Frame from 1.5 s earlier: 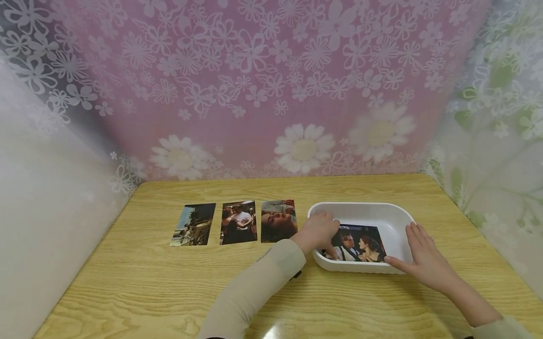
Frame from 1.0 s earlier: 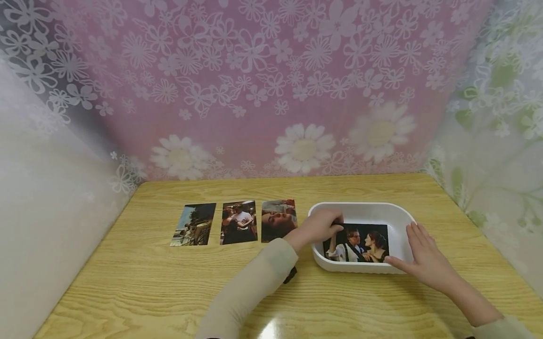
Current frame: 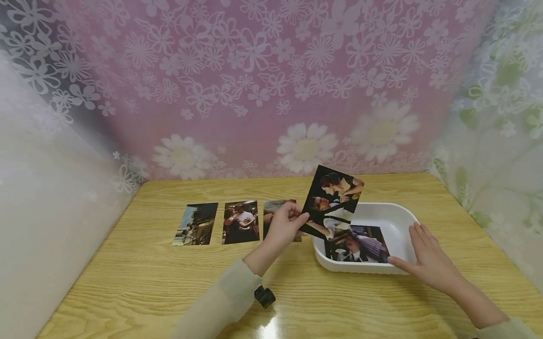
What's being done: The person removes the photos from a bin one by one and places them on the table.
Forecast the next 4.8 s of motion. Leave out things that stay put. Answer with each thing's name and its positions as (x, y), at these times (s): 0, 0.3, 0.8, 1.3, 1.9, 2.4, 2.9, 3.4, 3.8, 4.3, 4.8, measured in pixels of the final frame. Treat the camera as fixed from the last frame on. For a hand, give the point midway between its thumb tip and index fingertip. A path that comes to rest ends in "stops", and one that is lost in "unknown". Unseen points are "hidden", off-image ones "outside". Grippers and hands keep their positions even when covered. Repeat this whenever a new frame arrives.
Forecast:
photo of a couple, man in white shirt and suspenders: (332, 203) (310, 214) (291, 256) (284, 267) (284, 276) (285, 278) (286, 279) (288, 283) stops
left hand: (312, 214) (292, 228) (272, 263) (270, 275) (269, 286) (270, 286) (274, 276) (305, 249) (329, 229) (344, 216) (358, 226)

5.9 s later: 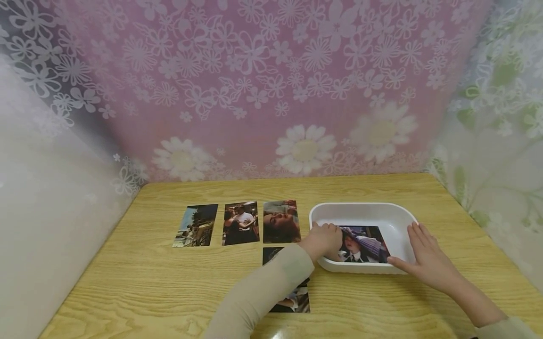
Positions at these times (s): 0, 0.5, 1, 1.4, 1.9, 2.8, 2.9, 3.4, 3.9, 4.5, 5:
photo of a woman in a purple hat: (355, 244) (354, 245) (354, 245) (354, 245) (356, 245) (360, 226) (359, 220) (321, 223) (266, 241) (229, 265) (229, 277)
left hand: (345, 245) (344, 247) (343, 249) (345, 245) (349, 238) (343, 214) (339, 210) (301, 224) (253, 249) (217, 275) (218, 288)

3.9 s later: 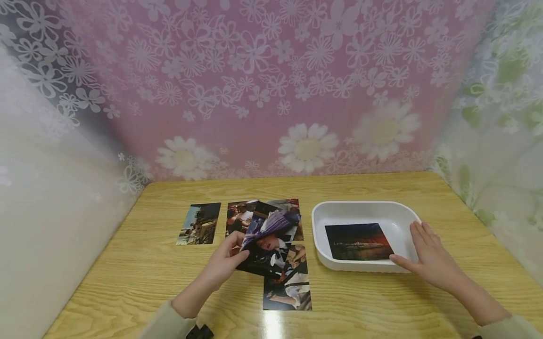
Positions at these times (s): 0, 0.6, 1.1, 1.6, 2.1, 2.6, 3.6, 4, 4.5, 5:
photo of a woman in a purple hat: (268, 239) (231, 263) (231, 275) stops
left hand: (256, 247) (219, 272) (220, 286) (220, 284) (222, 284) (256, 253) (349, 222) (364, 232) (357, 240) (351, 243)

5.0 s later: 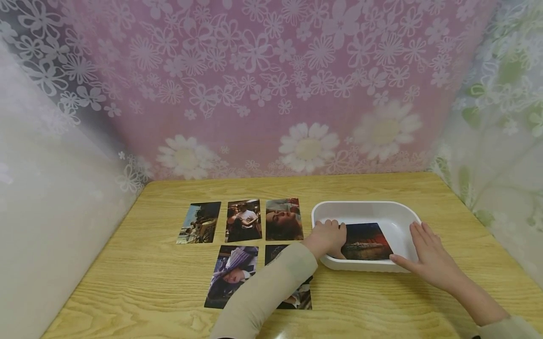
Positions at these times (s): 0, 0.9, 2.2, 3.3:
dark photo of a ship at night: (359, 241) (361, 240) (256, 225) (184, 277)
left hand: (351, 242) (356, 225) (239, 229) (167, 276)

